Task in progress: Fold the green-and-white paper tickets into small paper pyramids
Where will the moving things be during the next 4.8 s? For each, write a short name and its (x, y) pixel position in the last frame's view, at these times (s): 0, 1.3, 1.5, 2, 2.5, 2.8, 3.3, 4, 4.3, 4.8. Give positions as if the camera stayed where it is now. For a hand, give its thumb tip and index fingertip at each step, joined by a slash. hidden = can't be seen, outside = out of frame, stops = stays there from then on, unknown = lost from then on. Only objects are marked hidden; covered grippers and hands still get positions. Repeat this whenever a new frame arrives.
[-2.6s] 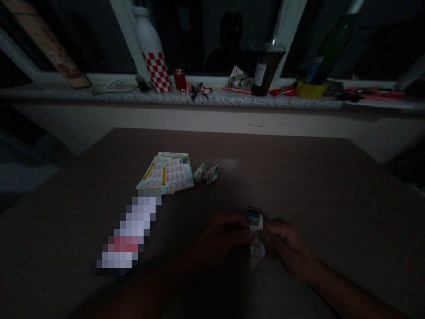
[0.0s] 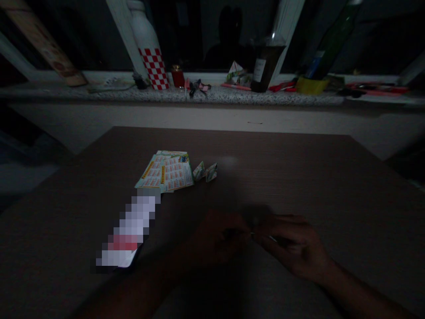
folded green-and-white paper ticket: (260, 235) (254, 223) (256, 228) (256, 232) (256, 221) (258, 223) (257, 227) (254, 226) (264, 223) (260, 235)
left hand: (249, 237)/(248, 243) (246, 228)/(251, 223) (247, 232)/(251, 229) (245, 237)/(252, 240) (246, 227)/(249, 223) (245, 228)/(250, 226) (246, 230)/(249, 229) (237, 229)/(240, 227) (233, 225)/(235, 222) (251, 237)/(248, 238)
right hand: (257, 239)/(252, 242) (261, 228)/(258, 227) (259, 232)/(258, 231) (263, 235)/(263, 239) (272, 220)/(273, 225) (262, 227)/(257, 222) (257, 230)/(250, 227) (261, 233)/(255, 231) (266, 225)/(260, 225) (255, 238)/(255, 239)

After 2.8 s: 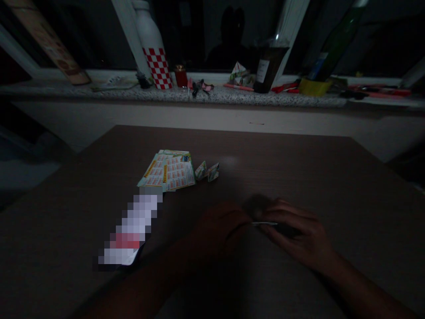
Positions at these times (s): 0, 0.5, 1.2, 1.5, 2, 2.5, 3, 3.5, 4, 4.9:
folded green-and-white paper ticket: (260, 223) (260, 227) (257, 226) (267, 223) (263, 235) (259, 236) (258, 232) (258, 227) (262, 227) (248, 226)
left hand: (248, 227)/(253, 225) (248, 229)/(252, 229) (240, 228)/(242, 226) (236, 225)/(237, 222) (253, 237)/(250, 238) (255, 243)/(243, 248) (246, 238)/(237, 245) (247, 230)/(246, 230) (250, 234)/(250, 232) (258, 241)/(253, 239)
right hand: (265, 227)/(260, 221) (259, 230)/(253, 227) (264, 233)/(258, 231) (268, 225)/(264, 225) (258, 238)/(258, 239) (261, 238)/(259, 242) (271, 233)/(271, 240) (268, 230)/(268, 233) (262, 228)/(261, 232) (258, 226)/(257, 231)

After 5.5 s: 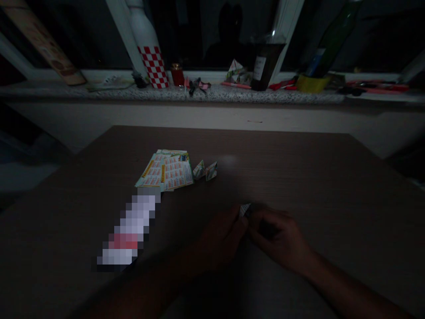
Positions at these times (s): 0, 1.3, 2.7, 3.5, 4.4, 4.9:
folded green-and-white paper ticket: (244, 212) (242, 212) (219, 199) (208, 175) stops
green-and-white ticket with QR code: (177, 174) (177, 174) (177, 174) (173, 167) (186, 164) (245, 196)
left hand: (246, 219)/(251, 221) (241, 215)/(239, 220) (221, 198)/(221, 205) (185, 182)/(186, 172) (188, 174)/(188, 178) (247, 214)/(248, 209)
right hand: (249, 227)/(255, 235) (251, 218)/(256, 227) (222, 204)/(216, 205) (210, 174)/(210, 177) (221, 180)/(221, 180) (244, 215)/(243, 186)

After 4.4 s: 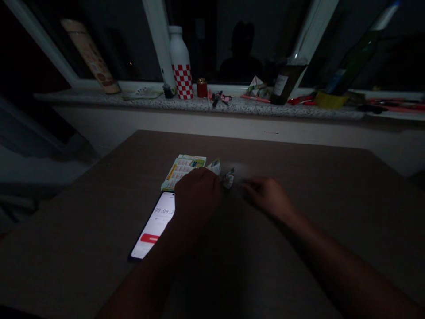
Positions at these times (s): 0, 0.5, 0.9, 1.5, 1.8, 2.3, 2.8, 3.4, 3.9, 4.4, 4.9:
green-and-white ticket with QR code: (212, 168) (269, 203) (272, 223) (270, 228) stops
left hand: (216, 178)/(215, 182) (275, 220)/(274, 216) (264, 215)/(259, 211) (263, 220)/(262, 213) stops
right hand: (243, 186)/(241, 186) (272, 221)/(267, 193) (276, 216)/(273, 195) (269, 218)/(268, 196) stops

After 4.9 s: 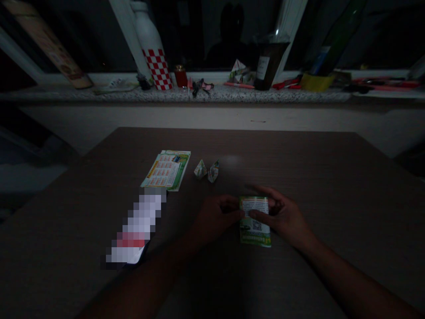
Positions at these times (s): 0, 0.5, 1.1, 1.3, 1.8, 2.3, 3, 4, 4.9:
green-and-white ticket with QR code: (255, 221) (255, 221) (255, 221) (255, 221) (255, 220) (253, 218) (246, 214) (240, 216) (242, 217)
left hand: (245, 214)/(245, 208) (245, 214)/(244, 208) (244, 214)/(231, 210) (244, 214)/(231, 210) (244, 213)/(230, 209) (242, 211)/(229, 207) (234, 206)/(224, 204) (226, 207)/(222, 207) (238, 223)/(247, 224)
right hand: (251, 212)/(251, 188) (251, 212)/(252, 187) (251, 212)/(252, 187) (250, 212)/(252, 188) (251, 212)/(252, 188) (251, 214)/(253, 188) (255, 210)/(270, 201) (253, 214)/(250, 206) (253, 209)/(253, 208)

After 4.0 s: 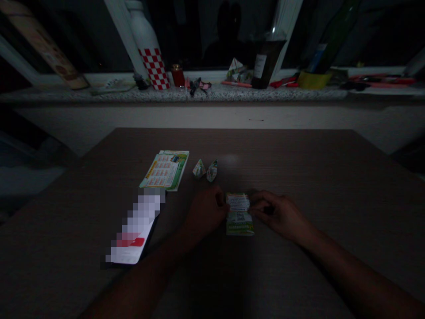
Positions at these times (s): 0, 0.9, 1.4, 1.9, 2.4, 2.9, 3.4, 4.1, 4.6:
green-and-white ticket with QR code: (239, 214) (241, 215) (240, 215) (241, 215) (241, 215) (242, 216) (244, 204) (247, 206) (250, 215)
left hand: (225, 206)/(221, 206) (237, 222)/(246, 222) (237, 223)/(245, 222) unknown
right hand: (252, 213)/(249, 205) (252, 207)/(252, 206) (251, 196)/(250, 194) (251, 208)/(249, 201) (258, 233)/(249, 199) (257, 211)/(248, 193) (258, 208)/(252, 201) (260, 212)/(256, 211) (256, 218)/(251, 217)

